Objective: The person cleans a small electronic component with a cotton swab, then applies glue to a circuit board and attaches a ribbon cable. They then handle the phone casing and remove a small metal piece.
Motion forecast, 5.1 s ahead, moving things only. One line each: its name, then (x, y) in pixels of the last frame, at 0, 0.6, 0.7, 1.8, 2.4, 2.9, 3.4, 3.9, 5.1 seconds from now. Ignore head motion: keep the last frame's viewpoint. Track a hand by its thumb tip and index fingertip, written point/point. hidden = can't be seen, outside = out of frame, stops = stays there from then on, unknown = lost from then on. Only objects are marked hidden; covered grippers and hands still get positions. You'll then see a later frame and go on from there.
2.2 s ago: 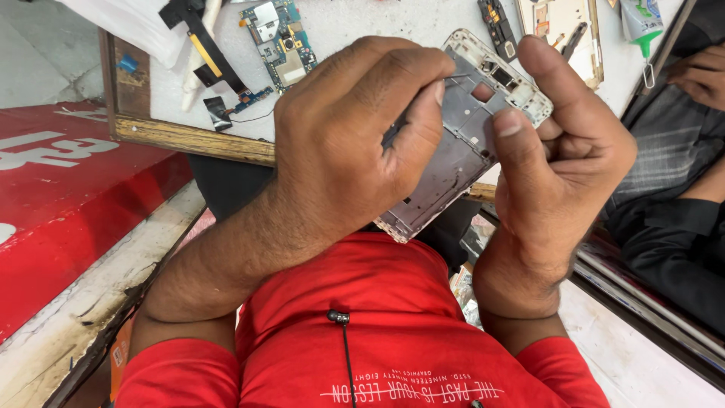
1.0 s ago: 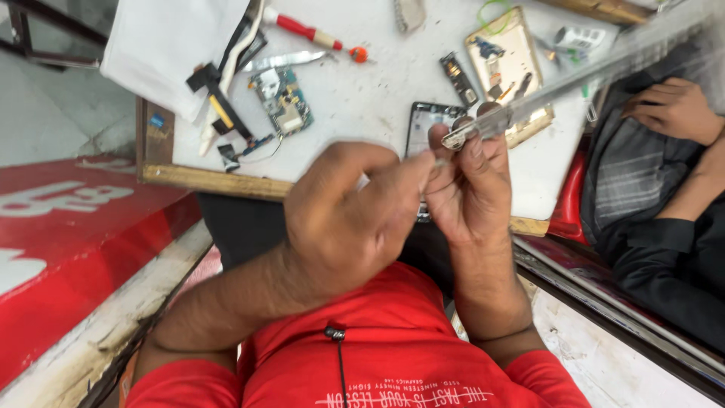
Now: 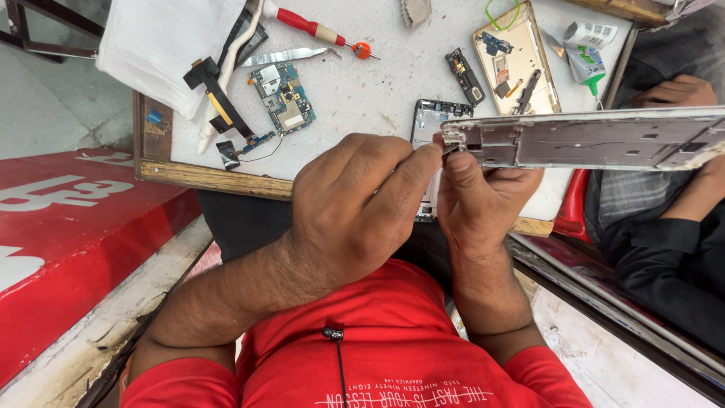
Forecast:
silver phone mid-frame with white rim: (583, 139) (573, 151) (570, 152) (543, 132) (562, 87) (569, 102) (575, 126) (576, 135) (616, 145)
thin metal pry blade: (449, 152) hidden hidden hidden (380, 100) (362, 72) (371, 69) stops
left hand: (419, 163)/(432, 145) (416, 165)/(423, 149) (415, 162)/(417, 149) (415, 155)/(406, 148) (391, 111)/(386, 92) (421, 122)/(452, 86) (442, 124)/(452, 102) (450, 136)/(444, 103) (381, 84)/(357, 64)
right hand: (459, 157)/(497, 119) (458, 154)/(490, 125) (459, 155)/(491, 127) (455, 159)/(480, 122) (488, 121)/(504, 94) (487, 124)/(491, 108) (484, 135)/(475, 127) (489, 146)/(487, 130) (497, 169)/(544, 129)

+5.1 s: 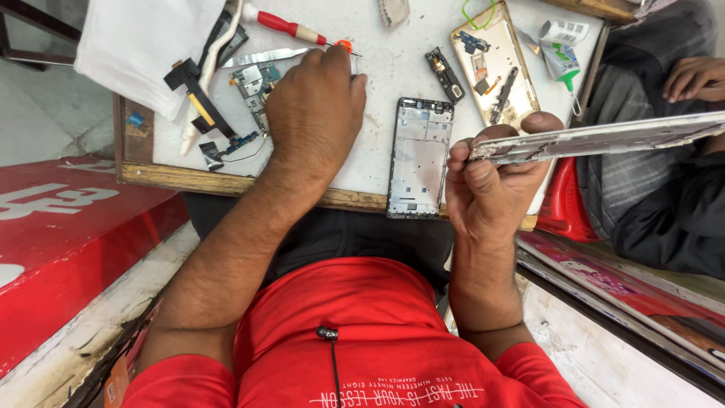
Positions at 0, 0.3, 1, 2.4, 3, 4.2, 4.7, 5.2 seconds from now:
silver phone mid-frame with white rim: (595, 137) (596, 149) (579, 189) (536, 172) (560, 126) (550, 128) (428, 56) (374, 29)
thin metal pry blade: (355, 66) hidden hidden hidden hidden (343, 102) stops
left hand: (366, 83)/(341, 64) (376, 118)/(371, 107) (426, 185)/(434, 163) (414, 176)/(409, 165) (372, 143)/(380, 128) (431, 129)/(424, 106) (360, 128)/(347, 113) (338, 132)/(341, 109)
right hand: (481, 165)/(526, 123) (481, 167)/(523, 134) (465, 168)/(514, 156) (453, 171)/(500, 150) (469, 145)/(504, 106) (451, 138)/(472, 122) (390, 101)/(402, 67) (405, 103)/(380, 75)

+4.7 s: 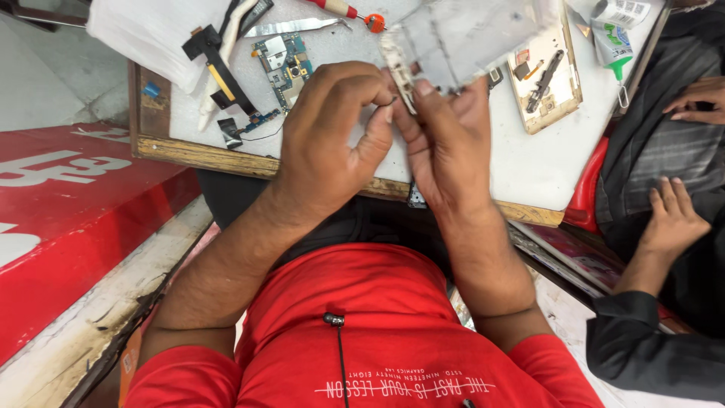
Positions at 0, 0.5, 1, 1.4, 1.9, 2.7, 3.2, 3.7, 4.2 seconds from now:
silver phone mid-frame with white rim: (476, 34) (419, 2) (416, 19) stops
small black earpiece speaker: hidden (379, 111) (423, 165) (434, 162) (448, 163) (453, 158) (454, 165) (464, 168) (460, 166)
left hand: (392, 112)/(380, 94) (369, 114)/(373, 89) (408, 163)/(416, 152) (420, 172)/(423, 147) (433, 169)/(438, 150) (433, 159)/(445, 149) (431, 165)/(445, 157) (448, 180)/(457, 160) (447, 170)/(447, 155)
right hand: (426, 83)/(439, 46) (441, 86)/(415, 54) (427, 172)/(432, 156) (436, 170)/(445, 156) (452, 167)/(453, 154) (460, 167)/(463, 152) (457, 171)/(466, 155) (466, 171)/(473, 163) (462, 172)/(468, 163)

